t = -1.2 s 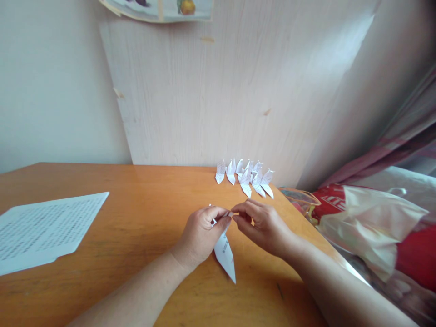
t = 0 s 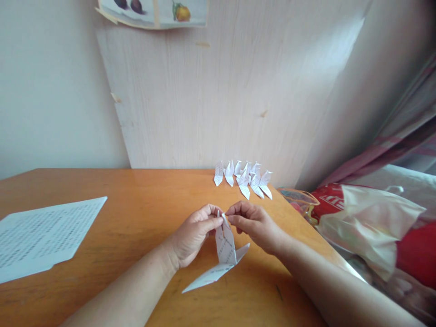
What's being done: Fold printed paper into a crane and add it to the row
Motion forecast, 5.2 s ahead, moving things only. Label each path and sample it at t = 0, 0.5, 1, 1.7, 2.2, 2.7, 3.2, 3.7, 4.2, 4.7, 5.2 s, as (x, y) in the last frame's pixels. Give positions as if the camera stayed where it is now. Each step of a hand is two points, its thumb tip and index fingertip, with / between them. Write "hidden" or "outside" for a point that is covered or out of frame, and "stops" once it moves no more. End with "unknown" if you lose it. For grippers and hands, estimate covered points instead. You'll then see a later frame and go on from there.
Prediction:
white printed paper crane: (225, 255) (218, 260) (219, 259) (220, 262) (220, 262) (220, 258) (220, 258) (219, 259) (218, 257) (216, 252) (216, 247)
left hand: (225, 219)/(222, 219) (227, 222)/(223, 223) (228, 223)/(226, 226) (233, 228)/(229, 229) (233, 230)/(229, 230) (229, 226)/(226, 227) (229, 225)/(226, 226) (229, 227)/(226, 228) (230, 225)/(225, 228) (226, 215)/(223, 221) (223, 211)/(220, 217)
right hand: (228, 218)/(229, 218) (229, 218)/(231, 220) (230, 220)/(234, 221) (233, 221)/(237, 228) (236, 223)/(236, 230) (235, 216)/(237, 224) (232, 221)/(231, 218) (233, 225)/(231, 220) (233, 223)/(233, 224) (234, 222)/(225, 216) (237, 218)/(227, 208)

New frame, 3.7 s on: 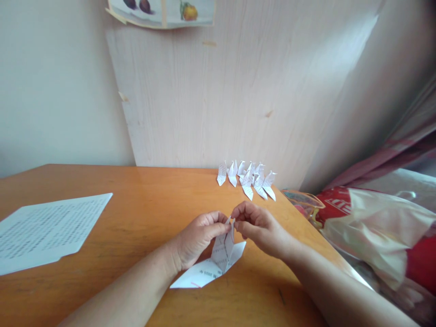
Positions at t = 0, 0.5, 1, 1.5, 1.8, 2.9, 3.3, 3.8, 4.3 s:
white printed paper crane: (221, 259) (220, 257) (218, 252) (218, 247) (218, 243) (218, 242) (218, 243) (218, 243) (216, 239)
left hand: (231, 228)/(229, 229) (233, 225)/(228, 228) (229, 215)/(226, 221) (226, 211)/(223, 217) (226, 212)/(222, 216) (226, 215)/(223, 219) (227, 216)/(223, 219) (224, 217)/(222, 217) (210, 206)/(213, 209)
right hand: (236, 226)/(234, 220) (236, 223)/(235, 225) (236, 222)/(228, 216) (240, 218)/(230, 208) (239, 217)/(230, 210) (235, 217)/(229, 215) (235, 217)/(229, 214) (233, 218)/(229, 217) (235, 223)/(229, 221)

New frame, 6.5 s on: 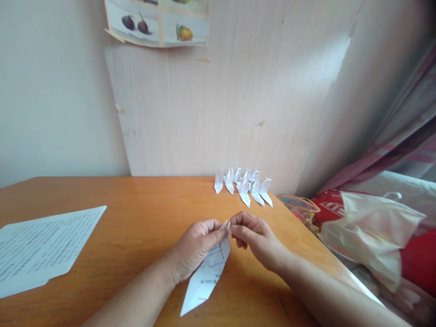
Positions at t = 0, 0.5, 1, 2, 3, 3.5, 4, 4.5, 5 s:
white printed paper crane: (212, 265) (217, 265) (219, 265) (217, 268) (215, 247) (219, 234) (212, 246) (212, 252) (215, 251)
left hand: (230, 229)/(226, 240) (232, 228)/(230, 241) (234, 230)/(230, 244) (235, 230)/(232, 242) (215, 229)/(212, 229) (211, 239)/(211, 236) (213, 237)/(214, 236) (220, 235)/(218, 234) (225, 227)/(222, 231)
right hand: (233, 228)/(233, 231) (230, 228)/(233, 232) (231, 226)/(236, 234) (231, 223)/(234, 232) (234, 240)/(229, 244) (233, 243)/(233, 246) (232, 240)/(225, 233) (228, 237)/(226, 242) (229, 228)/(229, 230)

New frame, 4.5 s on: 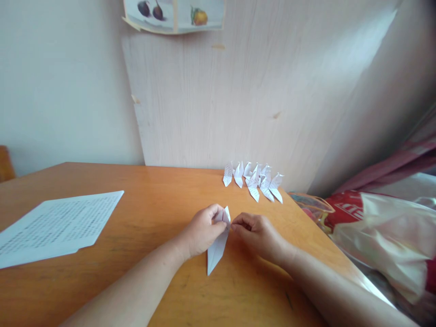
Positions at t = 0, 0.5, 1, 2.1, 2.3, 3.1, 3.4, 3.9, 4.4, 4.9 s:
white printed paper crane: (219, 240) (222, 239) (225, 249) (227, 259) (227, 259) (229, 255) (228, 253) (227, 251) (221, 245) (220, 249)
left hand: (228, 225)/(226, 224) (233, 217)/(230, 221) (240, 226)/(238, 231) (238, 233)/(242, 240) (239, 234)/(242, 242) (242, 227)/(242, 237) (243, 227)/(240, 235) (242, 224)/(237, 233) (238, 215)/(238, 221) (240, 218)/(238, 226)
right hand: (235, 227)/(232, 232) (236, 219)/(236, 221) (239, 222)/(237, 222) (241, 229)/(240, 229) (242, 230)/(241, 231) (246, 227)/(242, 226) (246, 228)/(243, 228) (245, 224)/(242, 225) (245, 223)/(237, 219) (244, 223)/(240, 223)

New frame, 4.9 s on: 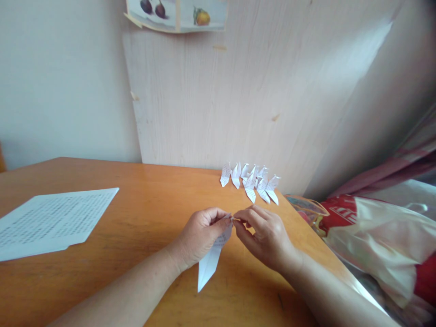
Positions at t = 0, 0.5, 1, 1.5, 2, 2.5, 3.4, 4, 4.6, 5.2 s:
white printed paper crane: (214, 249) (210, 258) (212, 262) (214, 258) (214, 260) (213, 260) (215, 255) (217, 255) (217, 248) (218, 249)

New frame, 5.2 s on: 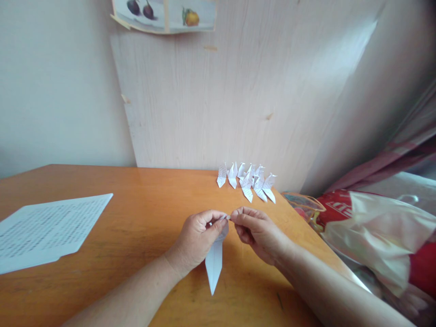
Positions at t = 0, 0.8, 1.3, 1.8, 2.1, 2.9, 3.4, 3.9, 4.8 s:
left hand: (227, 221)/(230, 225) (227, 220)/(228, 224) (230, 221)/(230, 230) (230, 225)/(229, 232) (231, 225)/(228, 233) (234, 225)/(233, 235) (235, 225)/(233, 237) (230, 219)/(228, 230) (226, 214)/(226, 223)
right hand: (232, 217)/(237, 223) (232, 218)/(231, 215) (231, 221)/(231, 221) (231, 225)/(234, 226) (232, 225)/(234, 225) (237, 221)/(237, 224) (235, 221)/(237, 228) (234, 221)/(234, 227) (236, 214)/(235, 220)

